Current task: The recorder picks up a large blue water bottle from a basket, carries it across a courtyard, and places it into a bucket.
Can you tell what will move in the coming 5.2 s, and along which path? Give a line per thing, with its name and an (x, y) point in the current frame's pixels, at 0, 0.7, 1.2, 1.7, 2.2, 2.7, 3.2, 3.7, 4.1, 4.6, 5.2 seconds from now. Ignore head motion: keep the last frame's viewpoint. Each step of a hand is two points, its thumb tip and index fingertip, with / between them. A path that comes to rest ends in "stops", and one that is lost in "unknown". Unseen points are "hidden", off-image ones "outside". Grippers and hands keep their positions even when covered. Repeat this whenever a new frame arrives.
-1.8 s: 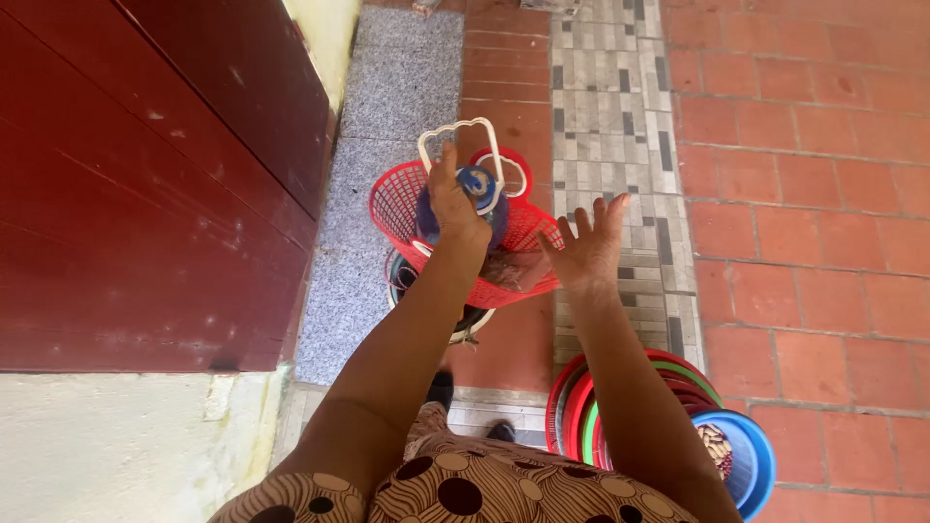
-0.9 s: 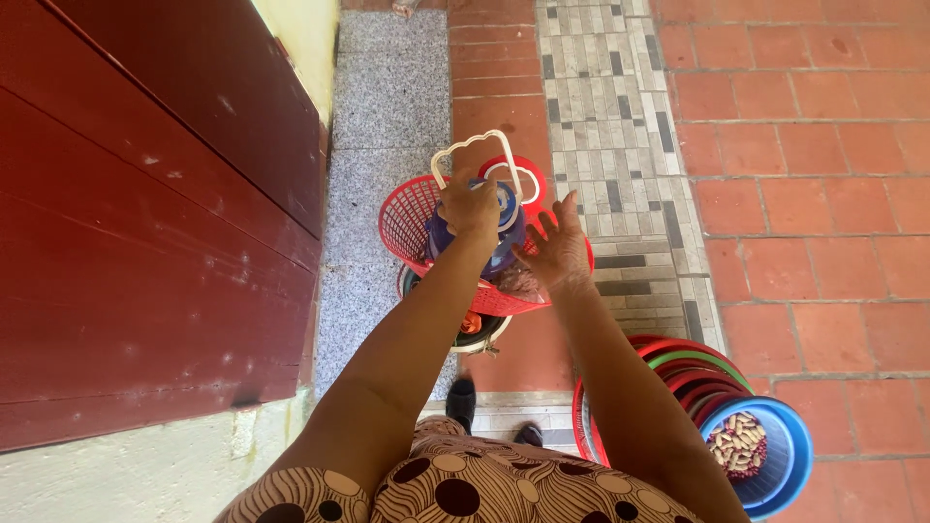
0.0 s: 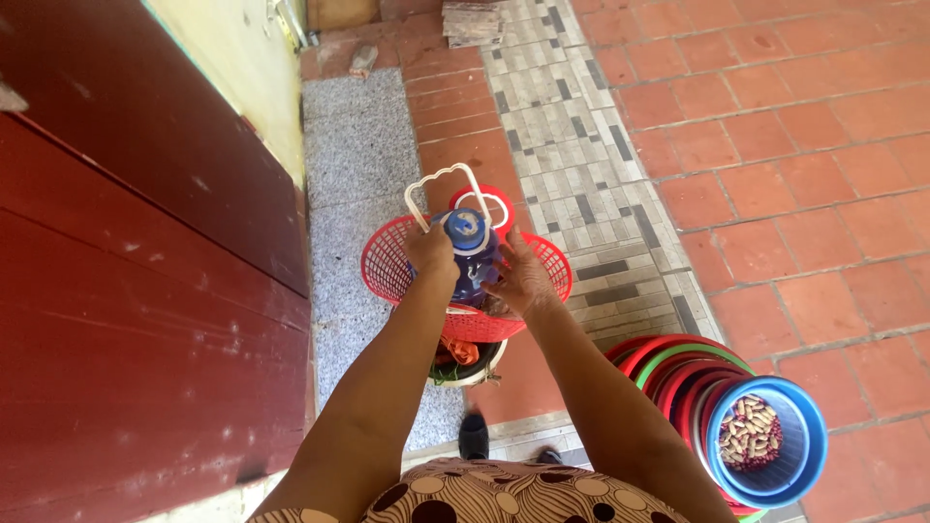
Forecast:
large blue water bottle with white handle: (468, 259) (469, 262) (469, 264) (475, 263) (474, 261) (476, 263) (474, 257) (487, 248) (492, 244) (513, 235) (547, 227)
left hand: (438, 223)/(434, 219) (466, 220)/(429, 221) (455, 224)/(438, 226) (453, 219)/(445, 218) (449, 213)/(441, 212) (446, 210)/(438, 211) (442, 204)/(426, 210) (448, 196)/(433, 200) (451, 192)/(439, 191) (468, 184)/(459, 177) (513, 164)/(495, 159)
right hand: (519, 226)/(508, 233) (515, 232)/(502, 239) (518, 235)/(508, 244) (543, 236)/(523, 245) (554, 237)/(539, 247) (547, 237)/(531, 249) (550, 234)/(531, 252) (559, 238)/(539, 256) (569, 242)/(541, 255) (590, 248)/(560, 264) (609, 248)/(576, 257)

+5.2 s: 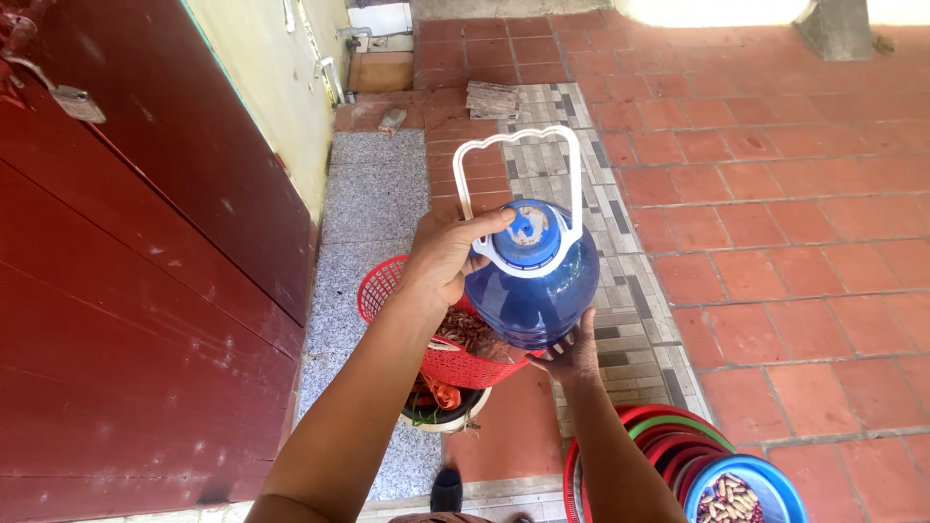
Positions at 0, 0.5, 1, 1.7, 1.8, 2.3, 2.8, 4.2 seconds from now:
large blue water bottle with white handle: (533, 272) (554, 276) (629, 307) (696, 409) (706, 435) (719, 514) outside outside
left hand: (508, 214)/(494, 209) (549, 210)/(521, 202) (646, 237)/(615, 222) (744, 349)/(725, 315) (758, 381)/(746, 348) (802, 493)/(789, 454) outside outside
right hand: (596, 306)/(566, 313) (580, 313)/(551, 318) (632, 351)/(597, 346) outside/(893, 445) outside/(929, 427) outside/(886, 517) outside outside

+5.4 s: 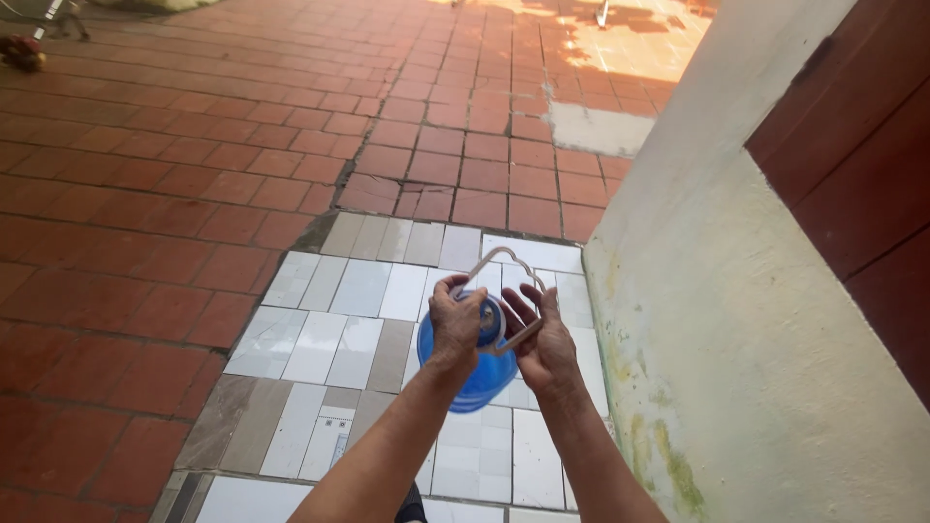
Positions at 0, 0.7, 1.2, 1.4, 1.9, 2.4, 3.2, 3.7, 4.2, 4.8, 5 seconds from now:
large blue water bottle with white handle: (472, 352) (394, 286) (410, 303) (438, 296) (457, 297) (471, 283) (447, 242) (454, 285) (461, 330) (460, 278) (453, 270)
left hand: (481, 291)/(465, 279) (406, 243)/(389, 241) (421, 253)/(399, 251) (441, 245)/(423, 246) (462, 241)/(442, 240) (415, 103)/(373, 26) (402, 172)/(378, 116) (310, 172)/(289, 101) (427, 32)/outside (477, 144)/(443, 120) (476, 192)/(441, 174)
right hand: (557, 294)/(526, 292) (458, 232)/(436, 238) (464, 234)/(442, 245) (486, 232)/(464, 240) (504, 228)/(482, 237) (533, 218)/(510, 225) (602, 213)/(579, 220) (573, 251)/(554, 255) (563, 234)/(545, 238) (524, 194)/(501, 205) (517, 191)/(495, 203)

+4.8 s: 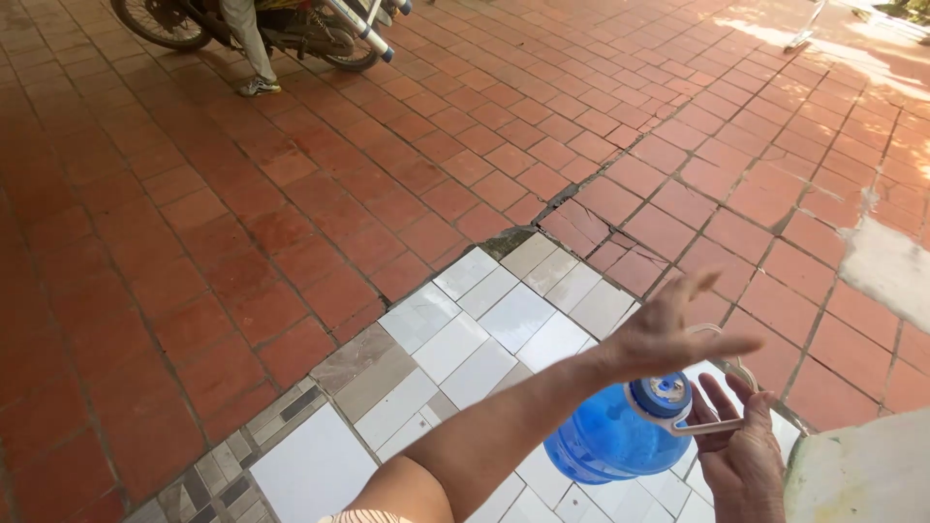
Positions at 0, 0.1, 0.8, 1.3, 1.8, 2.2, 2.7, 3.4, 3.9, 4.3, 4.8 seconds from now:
large blue water bottle with white handle: (622, 427) (619, 422) (599, 399) (603, 381) (609, 386) (671, 355) (773, 339) (859, 272) (923, 294) outside outside
left hand: (757, 347)/(719, 265) (709, 368)/(670, 306) (650, 336)/(638, 320) (640, 306)/(635, 317) (659, 317)/(648, 332) (718, 294)/(703, 312) (808, 278)/(791, 295) (907, 269)/(902, 256) outside outside outside
right hand: (776, 395)/(730, 380) (768, 388)/(723, 374) (730, 368)/(689, 351) (722, 366)/(695, 349) (727, 380)/(703, 363) (766, 364)/(742, 350) (816, 327)/(839, 333) (915, 287)/outside outside outside outside

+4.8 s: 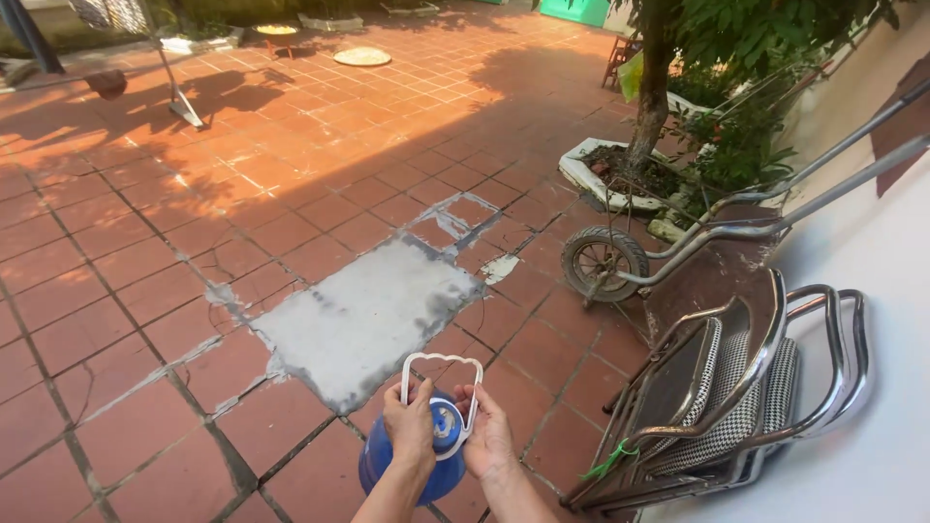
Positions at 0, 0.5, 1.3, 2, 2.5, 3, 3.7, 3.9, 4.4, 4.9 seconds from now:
large blue water bottle with white handle: (420, 446) (419, 369) (454, 245) (444, 186) (446, 164) (469, 142) (440, 122) (435, 111) (438, 97) (459, 81)
left hand: (431, 379)/(417, 384) (433, 318)/(421, 320) (465, 210)/(456, 212) (452, 162)/(446, 164) (457, 140)/(450, 143) (476, 120)/(470, 123) (448, 105)/(444, 109) (439, 93)/(435, 98) (444, 79)/(441, 83) (464, 65)/(460, 70)
right hand: (481, 385)/(469, 389) (481, 325)/(469, 327) (504, 219)/(492, 220) (484, 166)/(474, 167) (484, 149)/(475, 149) (503, 127)/(494, 128) (473, 109)/(465, 110) (463, 97)/(456, 99) (467, 87)/(460, 88) (485, 70)/(478, 71)

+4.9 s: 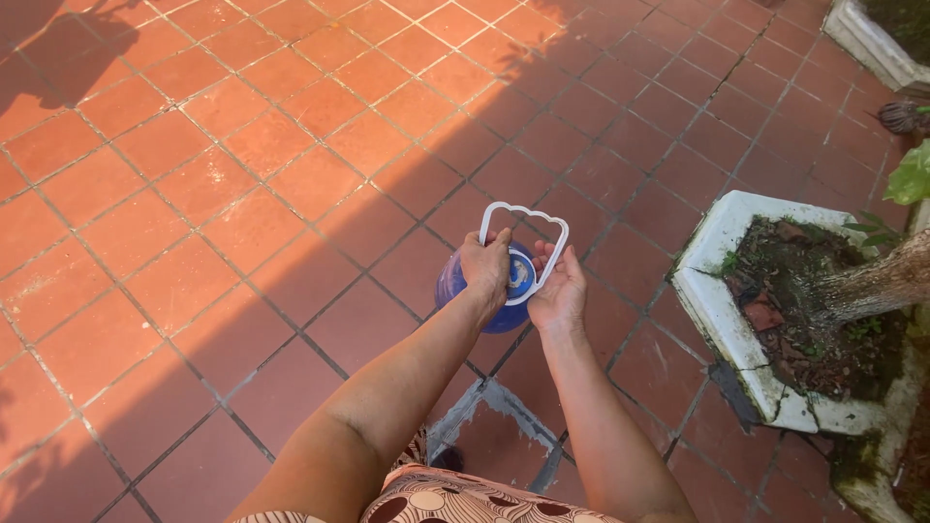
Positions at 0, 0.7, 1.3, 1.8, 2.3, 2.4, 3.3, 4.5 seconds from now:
large blue water bottle with white handle: (493, 286) (524, 161) (574, 91) (607, 34) outside outside outside outside
left hand: (508, 230)/(497, 239) (547, 113)/(538, 122) (600, 49)/(592, 57) outside/(625, 1) outside outside outside outside
right hand: (573, 248)/(551, 248) (597, 140)/(579, 137) (640, 72)/(626, 69) (672, 15)/(657, 15) outside outside outside outside

